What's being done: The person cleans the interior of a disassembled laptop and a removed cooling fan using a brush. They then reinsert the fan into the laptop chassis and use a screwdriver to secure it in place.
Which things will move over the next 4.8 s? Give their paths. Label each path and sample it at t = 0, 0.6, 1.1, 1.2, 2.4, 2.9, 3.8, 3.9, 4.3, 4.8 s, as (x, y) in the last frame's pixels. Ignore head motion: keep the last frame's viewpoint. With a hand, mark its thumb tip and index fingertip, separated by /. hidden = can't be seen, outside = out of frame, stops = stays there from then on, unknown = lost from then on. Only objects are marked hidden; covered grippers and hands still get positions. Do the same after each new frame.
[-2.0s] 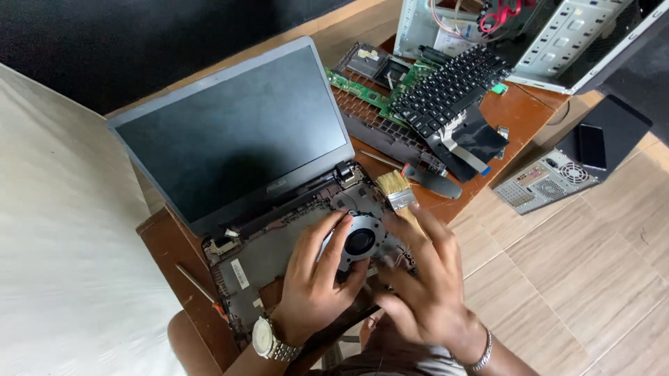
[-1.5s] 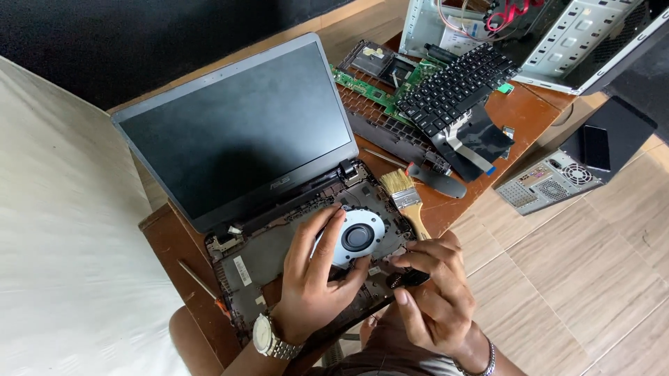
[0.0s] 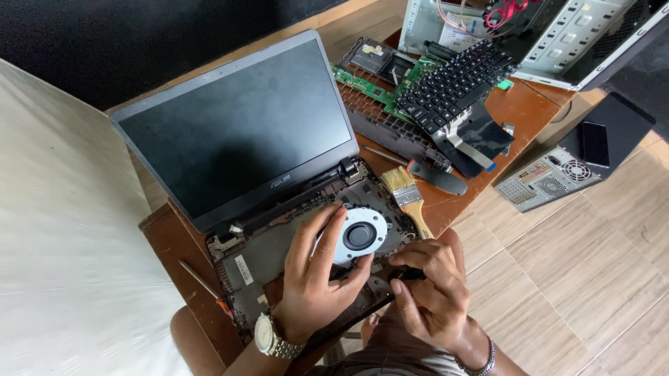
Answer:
silver laptop cooling fan: (359, 236) (351, 242) (395, 236) (401, 248) (378, 246) (377, 244) (373, 240) (371, 240) (372, 242) (387, 258)
left hand: (367, 245)/(344, 212) (346, 246)/(353, 212) (391, 287)/(366, 222) (397, 293)/(366, 208) (393, 274)/(363, 223) (388, 268)/(362, 220) (387, 263)/(353, 216) (388, 266)/(350, 215) (388, 270)/(348, 218) (390, 289)/(376, 220)
right hand: (396, 279)/(412, 298) (398, 333)/(429, 294) (422, 234)/(418, 209) (424, 229)/(415, 205) (388, 290)/(379, 257) (382, 289)/(382, 257) (424, 272)/(431, 286) (432, 266)/(435, 281) (432, 264)/(442, 283) (426, 264)/(434, 223)

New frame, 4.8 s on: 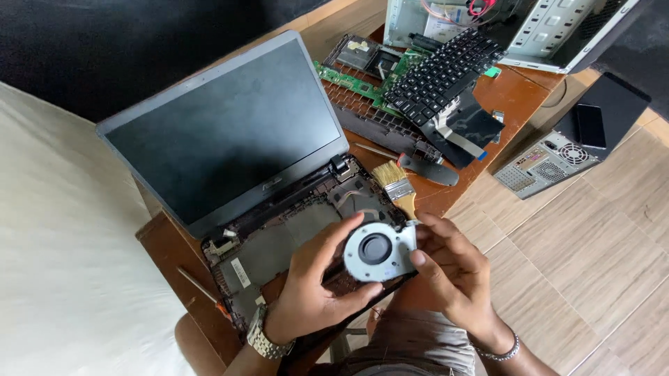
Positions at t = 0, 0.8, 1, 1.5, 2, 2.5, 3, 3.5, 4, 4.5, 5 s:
silver laptop cooling fan: (378, 251) (357, 257) (349, 266) (352, 231) (343, 233) (336, 239) (326, 220) (316, 218) stops
left hand: (381, 282)/(364, 214) (339, 248)/(343, 214) (336, 248)/(342, 217) (308, 217)/(302, 198) (305, 259)/(287, 233) (341, 310)/(303, 254) (339, 313)/(304, 260) (334, 312)/(302, 259) stops
right hand: (418, 255)/(424, 213) (425, 292)/(422, 289) (411, 267)/(409, 244) (378, 237)/(374, 237) (369, 242)/(370, 229) (359, 249)/(365, 229) (349, 228)/(351, 213) (337, 221)/(339, 206) (334, 222)/(339, 209) (333, 224)/(341, 202) (329, 227)/(341, 204)

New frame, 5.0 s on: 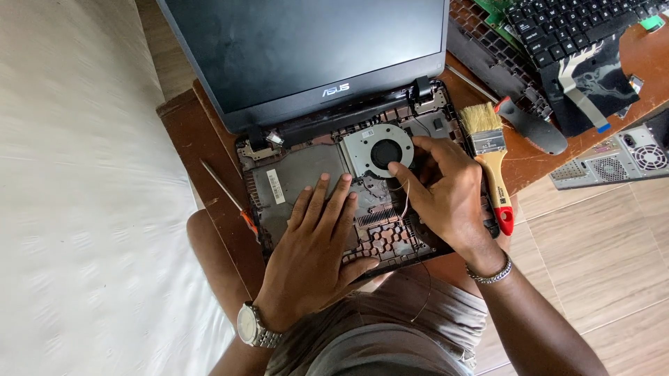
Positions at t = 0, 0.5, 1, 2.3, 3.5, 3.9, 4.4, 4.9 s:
left hand: (382, 262)/(356, 192) (382, 260)/(355, 193) (381, 260)/(354, 195) (382, 252)/(351, 184) (378, 246)/(355, 188) (386, 202)/(388, 156) (377, 197)/(385, 154) (377, 196)/(382, 160)
right hand: (394, 165)/(415, 141) (388, 168)/(411, 144) (400, 160)/(412, 144) (390, 170)/(402, 150) (430, 254)/(441, 243) (430, 251)/(438, 243) (405, 202)/(414, 175) (391, 187)/(394, 174)

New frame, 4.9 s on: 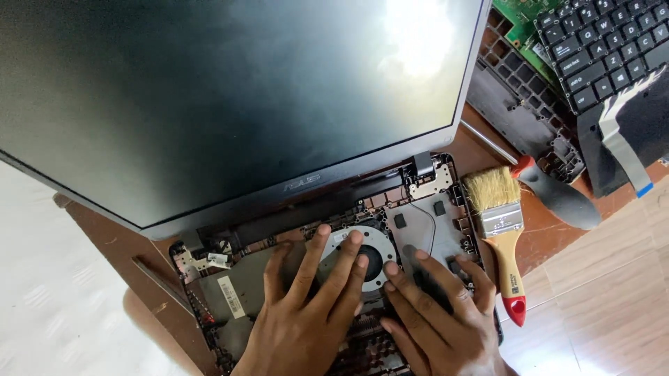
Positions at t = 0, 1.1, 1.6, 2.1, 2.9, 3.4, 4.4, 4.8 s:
open disassembled ASUS laptop: (308, 207) (308, 207) (308, 207) (308, 207) (308, 207) (308, 207) (270, 185) (258, 183)
screwdriver with black and red handle: (541, 184) (541, 184) (541, 184) (541, 184) (541, 184) (541, 184) (574, 180) (524, 194)
left hand: (364, 305)/(368, 260) (369, 318)/(381, 270) (367, 318)/(378, 271) (364, 313)/(375, 268) (363, 318)/(375, 273) (304, 328)/(280, 281) (105, 203)/(109, 244) (98, 200)/(102, 207)
right hand: (381, 316)/(384, 289) (526, 328)/(555, 288) (601, 286)/(630, 275) outside (524, 315)/(525, 287) (487, 320)/(520, 277) (573, 259)/(607, 233) (546, 239)/(573, 228)

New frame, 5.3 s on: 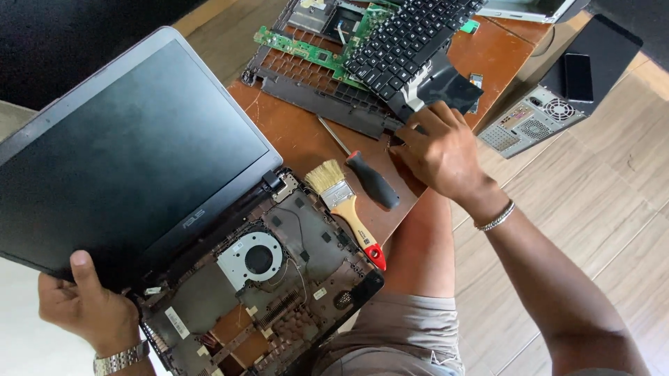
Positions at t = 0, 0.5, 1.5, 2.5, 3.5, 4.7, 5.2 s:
black keyboard with backing sheet and ribbon cable: (408, 41) (402, 49) (405, 58) (409, 56) (402, 68) stops
left hand: (78, 250)/(84, 260) (74, 252)/(80, 266) (78, 247)/(83, 258) (78, 248)/(80, 252) (77, 246)/(83, 257) (80, 250)/(73, 241) (72, 254)/(70, 257)
right hand: (390, 143)/(407, 140) (416, 127)/(418, 137) (408, 157)/(409, 151) (404, 166)/(404, 155) (403, 192)/(396, 171) (434, 177)/(432, 170) (416, 232)/(416, 226)

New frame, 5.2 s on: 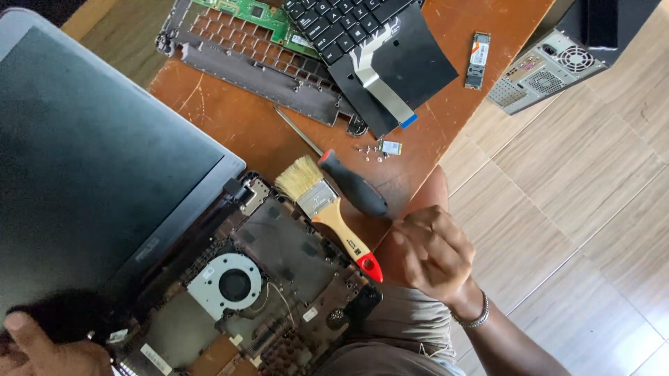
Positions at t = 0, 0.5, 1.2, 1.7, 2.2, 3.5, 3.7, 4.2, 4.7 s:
open disassembled ASUS laptop: (167, 264) (175, 282) (187, 257) (178, 249) (175, 255) (152, 266) stops
left hand: (12, 320)/(17, 319) (43, 308)/(23, 308) (36, 317)/outside (7, 331)/outside (4, 337)/outside (235, 314)/(242, 309) (240, 317)/(247, 312) (254, 320)/(254, 307) (219, 319)/(229, 305)
right hand: (401, 229)/(400, 223) (372, 161)/(373, 154) (349, 140)/(359, 150) outside (236, 371)/(241, 370) (342, 337)/(339, 334) (358, 339)/(356, 338) (311, 344)/(294, 347) outside

